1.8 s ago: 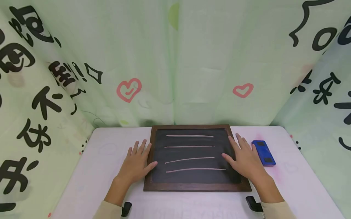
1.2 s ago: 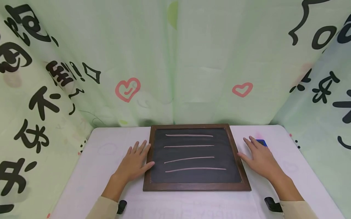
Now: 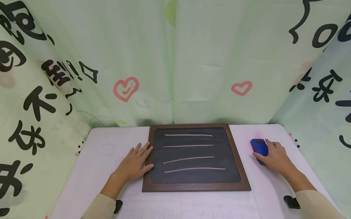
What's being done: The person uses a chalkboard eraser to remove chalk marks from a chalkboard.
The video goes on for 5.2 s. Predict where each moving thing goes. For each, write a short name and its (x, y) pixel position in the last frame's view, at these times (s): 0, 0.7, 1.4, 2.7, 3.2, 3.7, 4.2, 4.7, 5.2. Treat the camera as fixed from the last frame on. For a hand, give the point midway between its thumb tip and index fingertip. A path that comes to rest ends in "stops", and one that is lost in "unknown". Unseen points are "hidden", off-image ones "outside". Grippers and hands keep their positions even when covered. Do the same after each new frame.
blue chalkboard eraser: (262, 151) (262, 152) (263, 151) (252, 137) (240, 134) (232, 132) (225, 132) (222, 132) (217, 133)
right hand: (263, 146) (263, 147) (265, 148) (254, 136) (241, 133) (233, 132) (228, 131) (224, 130) (219, 131)

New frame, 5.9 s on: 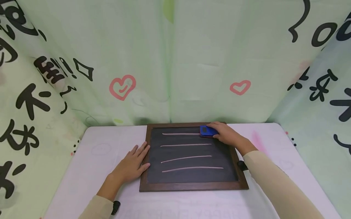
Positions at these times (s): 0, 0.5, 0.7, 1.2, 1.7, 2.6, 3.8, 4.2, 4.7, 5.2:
blue chalkboard eraser: (211, 131) (206, 132) (202, 132) (196, 132) (186, 133) (166, 133) (170, 134) (184, 133) (202, 132) (212, 131)
right hand: (213, 130) (208, 130) (205, 130) (198, 130) (189, 131) (169, 132) (175, 133) (188, 132) (205, 131) (215, 130)

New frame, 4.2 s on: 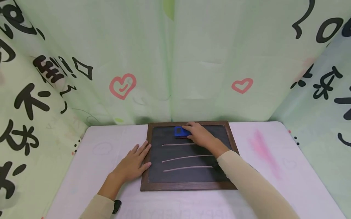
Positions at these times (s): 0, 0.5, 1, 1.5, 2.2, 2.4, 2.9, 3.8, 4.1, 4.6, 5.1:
blue chalkboard eraser: (185, 132) (203, 131) (214, 130) (214, 131) (208, 131) (204, 131) (186, 131) (163, 133) (162, 133) (163, 135) (174, 135)
right hand: (189, 131) (206, 130) (217, 129) (218, 130) (212, 130) (208, 130) (190, 131) (167, 132) (166, 132) (168, 135) (179, 134)

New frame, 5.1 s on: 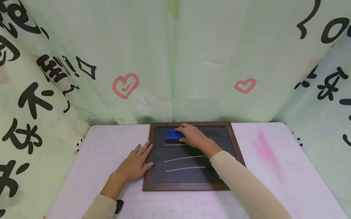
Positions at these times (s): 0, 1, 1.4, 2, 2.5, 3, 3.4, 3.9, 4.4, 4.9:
blue chalkboard eraser: (176, 135) (213, 131) (216, 132) (215, 136) (210, 137) (197, 138) (186, 139) (172, 140) (163, 141) (164, 144)
right hand: (181, 134) (217, 130) (220, 130) (220, 135) (214, 137) (202, 138) (191, 138) (177, 140) (169, 140) (170, 143)

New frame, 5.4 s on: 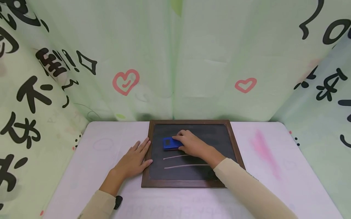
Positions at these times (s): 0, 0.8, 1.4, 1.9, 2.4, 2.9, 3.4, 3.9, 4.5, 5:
blue chalkboard eraser: (174, 143) (205, 141) (219, 142) (216, 142) (202, 140) (181, 139) (166, 139) (162, 139) (163, 145) (177, 146)
right hand: (180, 142) (210, 140) (223, 141) (220, 141) (206, 140) (186, 139) (171, 138) (168, 138) (169, 144) (182, 145)

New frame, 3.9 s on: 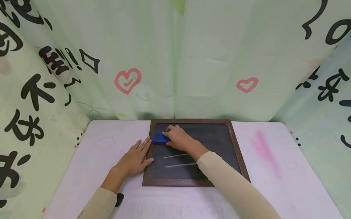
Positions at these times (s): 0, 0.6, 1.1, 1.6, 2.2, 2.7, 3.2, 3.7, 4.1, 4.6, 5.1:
blue chalkboard eraser: (163, 138) (164, 144) (178, 145) (196, 144) (217, 145) (220, 146) (216, 148) (205, 147) (194, 147) (179, 147) (166, 148)
right hand: (169, 137) (170, 143) (183, 144) (201, 143) (222, 144) (225, 145) (220, 147) (209, 147) (200, 147) (184, 147) (172, 148)

